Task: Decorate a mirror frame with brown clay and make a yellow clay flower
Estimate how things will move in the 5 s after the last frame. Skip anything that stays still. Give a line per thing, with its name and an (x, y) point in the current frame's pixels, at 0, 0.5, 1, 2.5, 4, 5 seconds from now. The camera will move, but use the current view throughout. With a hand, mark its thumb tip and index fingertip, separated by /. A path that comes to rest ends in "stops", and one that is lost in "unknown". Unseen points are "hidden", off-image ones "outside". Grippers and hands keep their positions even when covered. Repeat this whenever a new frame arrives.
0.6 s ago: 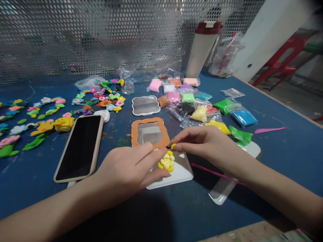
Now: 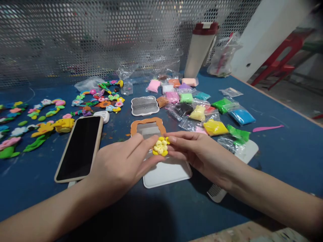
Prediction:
yellow clay flower: (161, 147) (160, 144) (160, 143) (162, 161) stops
clear bag of light pink clay: (201, 130) (201, 130) (201, 130) (201, 130) (178, 150) (176, 119)
left hand: (159, 160)/(156, 138) (159, 156)/(155, 137) (162, 155)/(155, 137) (151, 146)/(150, 157) (163, 141)/(166, 150) (174, 141)/(169, 153)
right hand: (168, 139)/(164, 137) (166, 142)/(162, 137) (165, 146)/(162, 133) (167, 160)/(164, 158) (184, 135)/(179, 121) (182, 145)/(183, 150)

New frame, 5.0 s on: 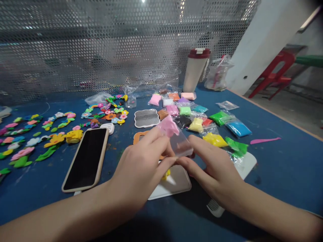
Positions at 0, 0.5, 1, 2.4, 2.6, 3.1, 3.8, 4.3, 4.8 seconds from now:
clear bag of light pink clay: (174, 134) (179, 138) (185, 141) (174, 135) (170, 136) (168, 133) (172, 136) (175, 135) (176, 140)
left hand: (172, 154)/(168, 164) (192, 174)/(176, 175) (188, 157)/(179, 165) (179, 149)/(178, 160) (178, 152)/(178, 163) (183, 146)/(179, 158) (179, 148)/(170, 163) (176, 139)/(173, 150) (180, 146)/(176, 153)
right hand: (178, 158)/(180, 163) (181, 157)/(187, 172) (189, 152)/(192, 163) (186, 151)/(177, 146) (190, 152)/(180, 148) (188, 150)/(178, 145) (189, 137)/(184, 148) (192, 140)/(180, 141) (181, 146)/(178, 144)

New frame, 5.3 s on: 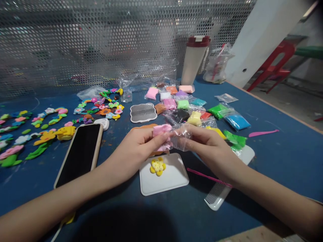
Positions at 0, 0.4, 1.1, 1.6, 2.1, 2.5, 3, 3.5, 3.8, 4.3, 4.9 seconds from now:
clear bag of light pink clay: (171, 136) (169, 141) (168, 135) (171, 135) (167, 139) (167, 135) (158, 122) (165, 127) (175, 135) (167, 157) (174, 174)
left hand: (175, 135)/(166, 152) (172, 136)/(169, 149) (172, 146)/(171, 144) (174, 143)/(173, 148) (172, 145)/(173, 149) (170, 139)/(168, 142) (164, 130)/(163, 133) (172, 141)/(172, 135) (163, 126)/(172, 122) (169, 136)/(169, 138) (181, 149)/(177, 161)
right hand: (178, 141)/(174, 142) (176, 146)/(170, 151) (174, 146)/(170, 144) (179, 143)/(179, 144) (174, 150)/(171, 150) (185, 136)/(187, 137) (191, 126)/(185, 125) (185, 129)/(185, 136) (193, 127)/(196, 137) (180, 141)/(186, 151) (180, 150)/(188, 163)

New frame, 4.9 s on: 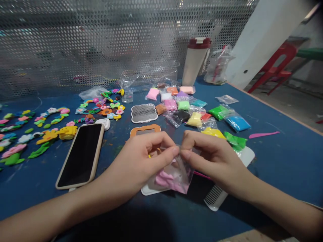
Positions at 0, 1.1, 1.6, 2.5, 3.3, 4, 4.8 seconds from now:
clear bag of light pink clay: (174, 173) (178, 134) stops
tiny pink clay ball: hidden hidden (169, 148) (170, 157) (163, 153) (163, 157) (153, 162)
left hand: (181, 149)/(177, 161) (140, 161)/(145, 167) (144, 159)/(147, 164) (143, 161)/(147, 166) (142, 162)/(146, 167) stops
right hand: (180, 150)/(188, 163) (158, 145)/(157, 145) (162, 149)/(169, 153) (160, 164)/(174, 161) (161, 156)/(159, 156) (160, 159)/(161, 161) (166, 167)/(152, 165)

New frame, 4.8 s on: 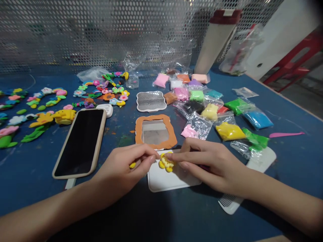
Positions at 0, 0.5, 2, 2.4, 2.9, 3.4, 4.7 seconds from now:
yellow clay flower: (167, 161) (167, 161) (166, 153) (167, 154) (166, 155) (167, 156) (166, 169)
tiny pink clay ball: (167, 158) hidden (166, 152) (167, 153) (166, 154) hidden (166, 169)
left hand: (152, 157)/(156, 164) (154, 159)/(156, 164) (152, 160)/(153, 169) (153, 160)/(152, 169) (154, 156)/(160, 158) (154, 153)/(157, 157) (162, 156)/(154, 173)
right hand: (183, 165)/(166, 161) (180, 173)/(165, 163) (181, 160)/(170, 157) (174, 164)/(175, 147) (171, 166)/(165, 150) (174, 165)/(166, 156) (173, 157)/(169, 155)

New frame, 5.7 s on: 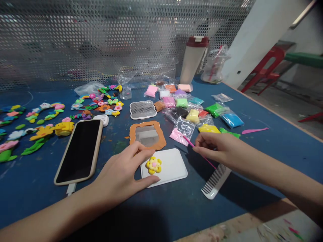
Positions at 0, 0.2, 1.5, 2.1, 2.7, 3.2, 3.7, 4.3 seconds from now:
thin pink sculpting stick: (201, 153) (194, 158) (194, 158) (194, 158) (194, 158) (194, 158) hidden hidden
long thin metal wire: hidden hidden (209, 127) (218, 93) (200, 109) (180, 128) (193, 130) (195, 131)
right hand: (194, 148)/(201, 153) (216, 131)/(218, 132) (221, 122)/(223, 122) (214, 100)/(217, 103) (229, 77)/(223, 69) (175, 128)/(172, 138) (170, 148)/(168, 157) (168, 152)/(165, 161)

